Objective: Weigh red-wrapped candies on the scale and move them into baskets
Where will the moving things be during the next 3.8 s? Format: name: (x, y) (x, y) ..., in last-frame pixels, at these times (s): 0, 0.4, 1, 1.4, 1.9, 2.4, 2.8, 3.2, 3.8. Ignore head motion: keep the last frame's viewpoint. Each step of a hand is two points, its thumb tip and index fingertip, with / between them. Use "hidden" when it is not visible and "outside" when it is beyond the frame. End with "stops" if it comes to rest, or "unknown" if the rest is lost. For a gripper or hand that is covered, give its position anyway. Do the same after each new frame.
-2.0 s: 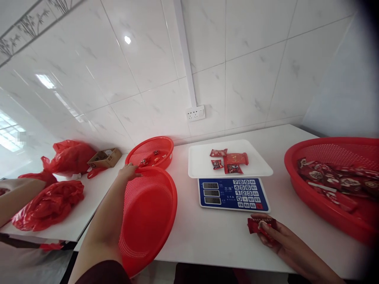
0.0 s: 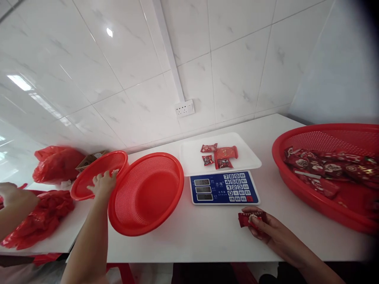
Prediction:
red plastic basket: (146, 193) (144, 193) (141, 178) stops
pair of small red candies: (208, 154) (208, 154) (208, 154) (209, 154) (204, 151) (179, 162) (157, 170) stops
large bright red candy packet: (226, 153) (226, 153) (226, 153) (226, 153) (226, 153) (226, 153) (231, 151) (197, 136) (153, 180)
small dark candy packet: (224, 163) (224, 163) (224, 163) (224, 163) (224, 163) (224, 163) (228, 156) (195, 144) (144, 195)
dark red candy with white logo: (251, 219) (251, 218) (251, 219) (252, 219) (253, 219) (252, 218) (252, 218) (253, 219) (241, 192)
left hand: (122, 170)/(117, 169) (167, 197)/(164, 172) (177, 173)/(174, 157) (216, 168)/(218, 148) (206, 156)/(206, 150) (187, 155)/(182, 145) (238, 161)/(236, 148) (200, 144)/(197, 132) (205, 200)/(206, 191)
right hand: (250, 215)/(244, 212) (250, 215)/(243, 211) (250, 215)/(244, 211) (253, 214)/(242, 210) (252, 214)/(243, 211) (251, 215)/(243, 211) (252, 214)/(243, 210) (253, 215)/(244, 211) (238, 191)/(237, 189)

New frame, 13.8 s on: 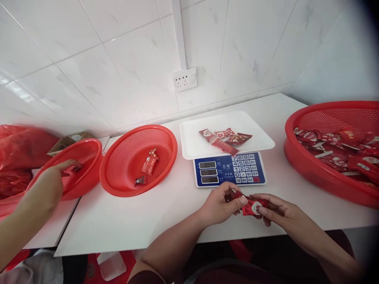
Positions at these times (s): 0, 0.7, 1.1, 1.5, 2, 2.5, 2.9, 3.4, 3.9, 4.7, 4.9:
bright red candy with white logo: (253, 208) (253, 164) (240, 147) (230, 134) stops
dark red candy with white lettering: (239, 197) (243, 195) (242, 194) (245, 196) (250, 208) (207, 157) (205, 150) stops
left hand: (250, 201)/(239, 195) (240, 189)/(232, 188) (239, 189)/(232, 187) (242, 195)/(242, 190) (245, 199)/(241, 206) (202, 158)/(203, 158) (207, 150)/(208, 148) (254, 235)/(239, 225) (248, 226)/(240, 220) (197, 191)/(192, 180) (168, 187)/(154, 176)
right hand: (256, 205)/(246, 196) (258, 167)/(256, 163) (240, 136)/(238, 132) (250, 201)/(248, 203) (254, 213)/(263, 223) (246, 213)/(244, 217) (251, 213)/(246, 216) (246, 211)/(245, 219) (242, 208)/(241, 214) (246, 216)/(244, 221) (248, 221)/(245, 226)

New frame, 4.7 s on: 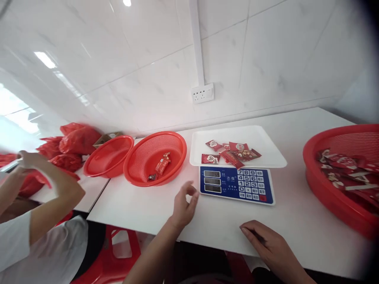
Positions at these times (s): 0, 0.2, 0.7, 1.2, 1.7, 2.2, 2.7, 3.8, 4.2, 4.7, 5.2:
red plastic basket: (155, 159) (155, 159) (157, 148) (150, 139) (152, 135) (152, 135) (152, 135) (152, 135) (152, 135) (124, 141) (118, 151)
red plastic basket: (108, 157) (108, 157) (108, 157) (108, 157) (102, 158) (108, 172) (110, 189) (118, 187) (142, 170) (146, 154) (146, 154)
left hand: (196, 193)/(193, 183) (172, 184)/(162, 173) (176, 164)/(170, 155) (162, 151)/(159, 147) (123, 157)/(116, 158) (131, 158)/(133, 152) (156, 155)/(153, 154) (168, 166)/(165, 150) (184, 191)/(191, 166) (132, 152)/(130, 151) (134, 158)/(130, 163)

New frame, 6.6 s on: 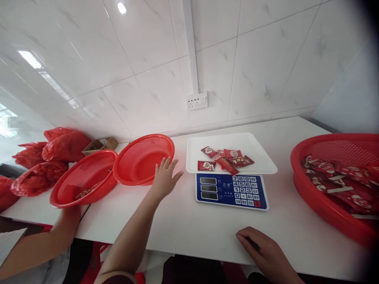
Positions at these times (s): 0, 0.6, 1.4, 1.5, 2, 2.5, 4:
dark red candy with white logo: (208, 151) (208, 151) (208, 151) (211, 154) (180, 160) (144, 166) (144, 166)
long red candy bar: (227, 166) (227, 166) (227, 166) (227, 166) (227, 166) (226, 165) (158, 166)
dark red candy with white lettering: (206, 166) (208, 167) (153, 172) stops
left hand: (179, 170)/(175, 160) (206, 167)/(208, 164) (200, 155)/(208, 149) (205, 156)/(214, 149) (175, 145)/(176, 138) (220, 166)/(226, 163) (251, 169)/(245, 153)

